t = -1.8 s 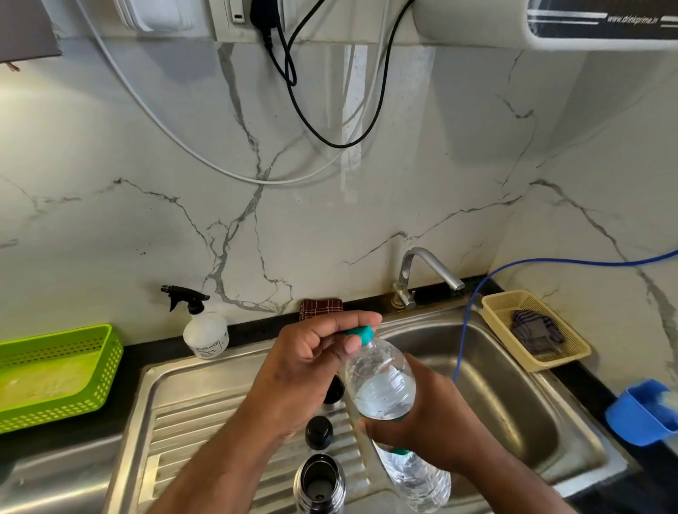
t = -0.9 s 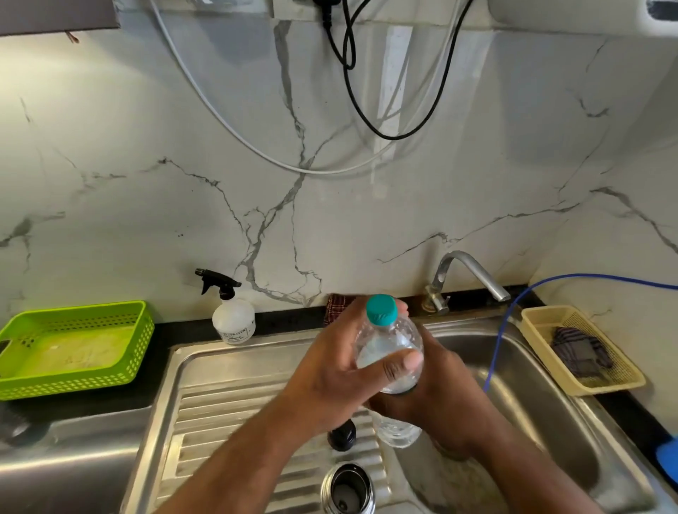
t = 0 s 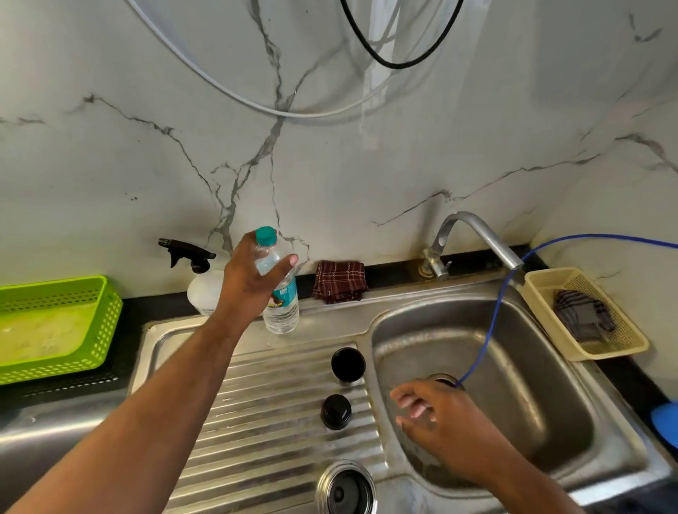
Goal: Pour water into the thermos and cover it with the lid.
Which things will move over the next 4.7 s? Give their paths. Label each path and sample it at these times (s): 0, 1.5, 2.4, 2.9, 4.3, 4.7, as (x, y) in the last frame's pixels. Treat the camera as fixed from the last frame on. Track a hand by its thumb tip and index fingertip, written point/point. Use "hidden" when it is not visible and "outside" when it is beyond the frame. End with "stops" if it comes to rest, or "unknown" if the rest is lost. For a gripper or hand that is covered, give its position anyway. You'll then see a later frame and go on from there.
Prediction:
clear plastic water bottle with teal cap: (276, 286) (276, 312) stops
stainless steel thermos: (346, 493) (346, 493) (345, 504) (369, 488) (379, 489) (381, 485)
black thermos stopper: (336, 411) (348, 420) (412, 441) (404, 489) (396, 480) (399, 484)
left hand: (293, 255)/(270, 235) (298, 287)/(258, 246) outside/(358, 454) (406, 512)/(381, 441) outside/(399, 443) outside/(409, 448)
right hand: (397, 423)/(390, 401) (348, 435)/(331, 396) (399, 466)/(404, 415) outside/(373, 436) (377, 505)/(392, 452) outside/(381, 426)

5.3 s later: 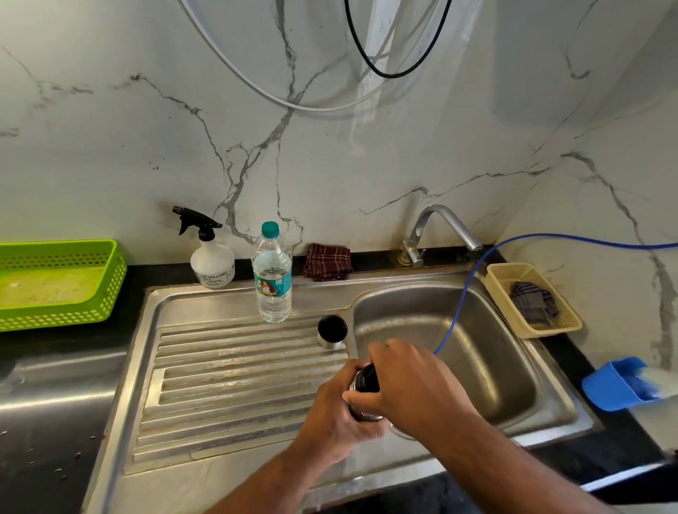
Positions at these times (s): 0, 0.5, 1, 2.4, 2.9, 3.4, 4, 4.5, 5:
black thermos stopper: (368, 382) (373, 388) (376, 391) (375, 393) (375, 392) (371, 386) (372, 389) (366, 381) (372, 384)
left hand: (387, 424)/(381, 378) (394, 421)/(382, 376) (397, 423)/(385, 374) (395, 424)/(381, 373) (391, 424)/(378, 363) (395, 427)/(384, 374) (379, 423)/(380, 404) (384, 399)/(379, 384) (396, 416)/(375, 378)
right hand: (342, 393)/(367, 360) (374, 404)/(358, 361) (379, 402)/(353, 356) (377, 401)/(344, 369) (377, 426)/(345, 367) (355, 412)/(351, 363) (353, 407)/(362, 373) (353, 383)/(372, 375) (340, 363)/(369, 362)

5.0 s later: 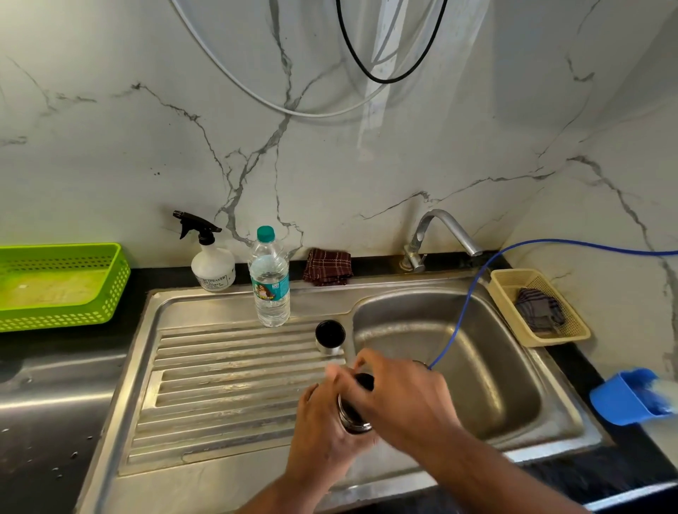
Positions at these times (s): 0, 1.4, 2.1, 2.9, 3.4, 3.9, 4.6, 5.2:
steel thermos cup lid: (329, 336) (437, 310) (366, 396) (361, 400) (367, 392) (362, 381) (368, 393) (363, 401)
left hand: (388, 424)/(368, 385) (382, 433)/(362, 374) (386, 425)/(357, 373) (386, 437)/(357, 374) (389, 438)/(359, 375) (375, 431)/(374, 394) (387, 430)/(376, 389) (383, 432)/(379, 388)
right hand: (327, 368)/(360, 368) (434, 318)/(451, 289) (368, 414)/(338, 364) (359, 412)/(325, 354) (377, 410)/(347, 347) (330, 383)/(370, 368) (362, 425)/(338, 359) (374, 423)/(336, 385)

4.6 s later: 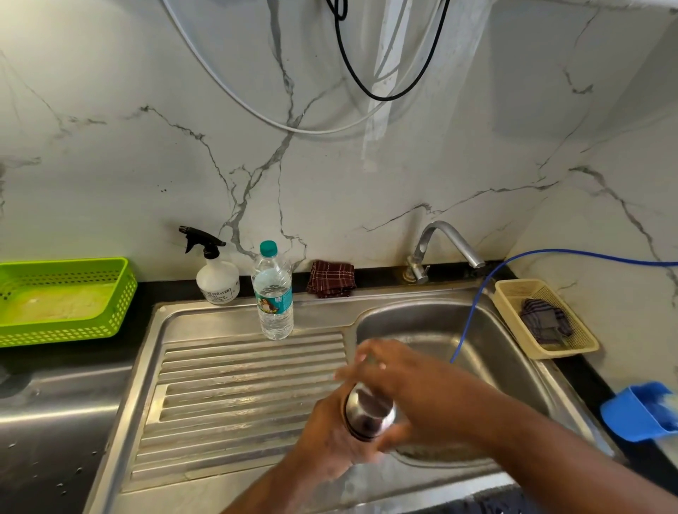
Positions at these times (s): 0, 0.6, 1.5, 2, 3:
stainless steel thermos: (358, 427) (359, 433) (346, 417) (318, 398) (290, 360)
steel thermos cup lid: (370, 409) (365, 417) (351, 396) (322, 379) (287, 318)
left hand: (390, 447)/(378, 404) (386, 449)/(381, 404) (367, 413)/(367, 397) (343, 400)/(335, 374) (313, 359)/(291, 316)
right hand: (364, 443)/(339, 374) (376, 440)/(338, 401) (324, 409)/(333, 381) (296, 390)/(306, 361) (258, 331)/(277, 295)

